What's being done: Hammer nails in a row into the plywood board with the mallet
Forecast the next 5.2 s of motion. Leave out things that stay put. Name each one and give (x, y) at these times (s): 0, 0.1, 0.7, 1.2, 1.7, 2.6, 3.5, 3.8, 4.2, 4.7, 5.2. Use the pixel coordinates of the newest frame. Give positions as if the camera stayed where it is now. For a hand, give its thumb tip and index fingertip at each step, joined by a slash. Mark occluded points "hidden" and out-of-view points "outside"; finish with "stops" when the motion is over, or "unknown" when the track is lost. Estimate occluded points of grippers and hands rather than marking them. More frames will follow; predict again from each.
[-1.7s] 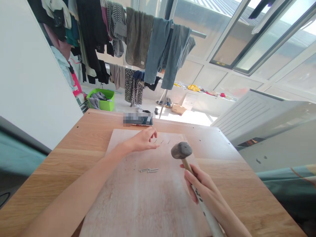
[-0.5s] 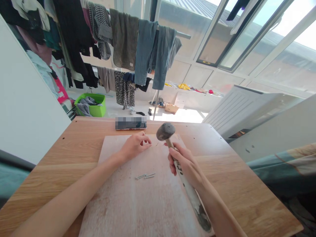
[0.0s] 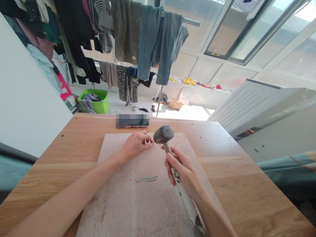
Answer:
rubber mallet with worn white handle: (174, 171) (173, 173) (175, 170) (177, 171) (175, 171) (173, 173) (165, 178) (165, 178) (165, 179) (171, 174) (170, 173)
small steel nail: (140, 180) (140, 180) (140, 180) (142, 159) (144, 143) stops
small steel nail: (144, 178) (144, 178) (144, 178) (144, 178) (144, 178) (144, 178) (144, 178) (144, 178) (144, 178) (144, 178) (141, 161)
left hand: (153, 144)/(153, 146) (152, 145)/(153, 146) (145, 162)/(144, 160) (139, 180)/(137, 181) (142, 144)/(143, 146) (146, 146)/(147, 145) (141, 146)/(144, 147) (142, 146)/(143, 147) (141, 146)/(143, 148) (139, 161)/(139, 158) (136, 178)/(136, 180)
right hand: (166, 153)/(164, 159) (165, 154)/(165, 161) (169, 151)/(164, 150) (170, 150)/(167, 154) (169, 151)/(165, 151) (166, 155)/(160, 151) (157, 159)/(157, 167) (156, 159)/(157, 167) (156, 159)/(156, 166) (164, 154)/(163, 161) (165, 154)/(161, 156)

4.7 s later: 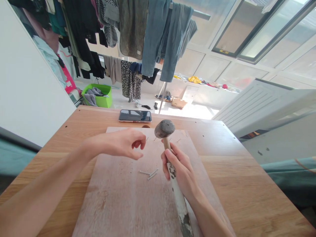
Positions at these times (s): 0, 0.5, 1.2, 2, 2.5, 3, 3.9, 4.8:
small steel nail: (144, 172) (141, 155) (138, 136) (135, 136) stops
left hand: (140, 155)/(140, 151) (136, 171)/(137, 173) (135, 138)/(137, 140) (137, 139)/(138, 142) (137, 138)/(139, 140) stops

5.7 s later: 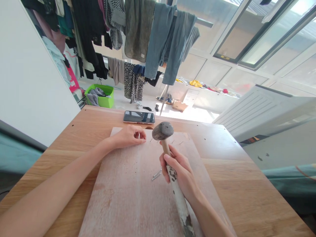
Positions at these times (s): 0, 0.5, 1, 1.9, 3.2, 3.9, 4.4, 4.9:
rubber mallet with worn white handle: (171, 170) (162, 168) (160, 173) (181, 167) (179, 166) (175, 168) (168, 170) (157, 172)
small steel nail: (139, 136) (140, 137) (141, 138) (144, 140) stops
small steel nail: (157, 174) hidden hidden hidden (149, 135) (137, 137) stops
left hand: (145, 141)/(144, 141) (143, 141)/(145, 142) (142, 142)/(141, 143) (148, 172)/(158, 174) (147, 139)/(147, 138) (139, 138)/(142, 137) (139, 139)/(141, 138) (137, 140)/(143, 135)
right hand: (165, 153)/(165, 159) (155, 153)/(154, 159) (152, 156)/(150, 158) (180, 147)/(178, 154) (176, 147)/(170, 143) (171, 148)/(167, 146) (162, 157)/(157, 147) (154, 157)/(150, 147)

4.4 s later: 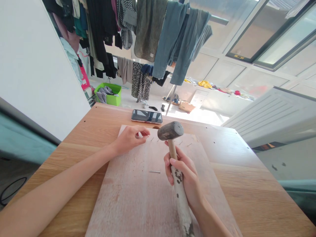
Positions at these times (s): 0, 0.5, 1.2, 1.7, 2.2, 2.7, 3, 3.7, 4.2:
rubber mallet with worn white handle: (177, 171) (165, 172) (163, 173) (172, 170) (178, 168) (177, 169) (176, 169) (170, 170) (156, 171)
small steel nail: (155, 172) (155, 172) (155, 172) (155, 172) (156, 172) (134, 136) (136, 131) (136, 137) (136, 138)
left hand: (146, 137)/(149, 137) (144, 139)/(151, 134) (143, 140)/(146, 139) (145, 138)/(145, 132) (150, 170)/(152, 173) (133, 140)/(137, 142) (139, 134)/(140, 132) (137, 141)/(142, 136) (136, 141)/(139, 135)
right hand: (171, 157)/(165, 147) (162, 157)/(158, 146) (158, 155)/(153, 144) (168, 150)/(163, 140) (176, 148)/(172, 141) (175, 148)/(170, 141) (173, 149)/(168, 141) (167, 152)/(161, 142) (150, 153)/(145, 142)

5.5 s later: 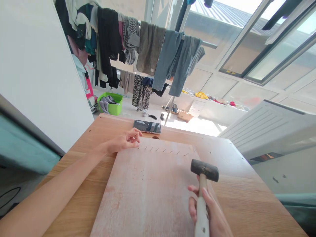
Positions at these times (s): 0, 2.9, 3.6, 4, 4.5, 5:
rubber mallet with worn white handle: (202, 201) (193, 178) stops
small steel nail: (186, 155) (186, 155) hidden hidden (181, 145) hidden
left hand: (141, 145)/(133, 142) (128, 173)/(126, 163) (161, 129)/(159, 124) (158, 140)/(161, 135) (153, 141)/(159, 141) (154, 143)/(159, 141)
right hand: (201, 186)/(188, 185) (220, 203)/(215, 191) (198, 128)/(193, 121) (187, 141)/(182, 134) (182, 146)/(179, 143) (182, 144)/(180, 141)

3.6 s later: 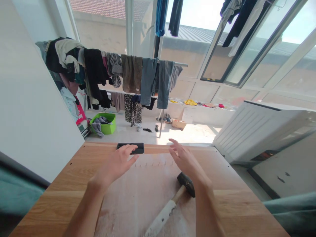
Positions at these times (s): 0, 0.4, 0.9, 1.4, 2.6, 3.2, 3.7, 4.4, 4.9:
small steel nail: (153, 164) (153, 164) (153, 164) (153, 164) (153, 164) (153, 164) (153, 164) (146, 165) hidden
left hand: (136, 154)/(137, 148) (137, 165)/(141, 158) (133, 167)/(139, 165) (134, 167)/(140, 164) (141, 165)/(142, 164) (141, 166)/(142, 162) (142, 164)/(142, 168) (144, 165)/(147, 167) (146, 163)/(147, 167)
right hand: (171, 148)/(168, 140) (167, 160)/(163, 153) (164, 165)/(162, 162) (163, 164)/(161, 161) (163, 163)/(160, 158) (166, 163)/(162, 158) (162, 165)/(155, 159) (157, 164)/(149, 160) (154, 163)/(151, 165)

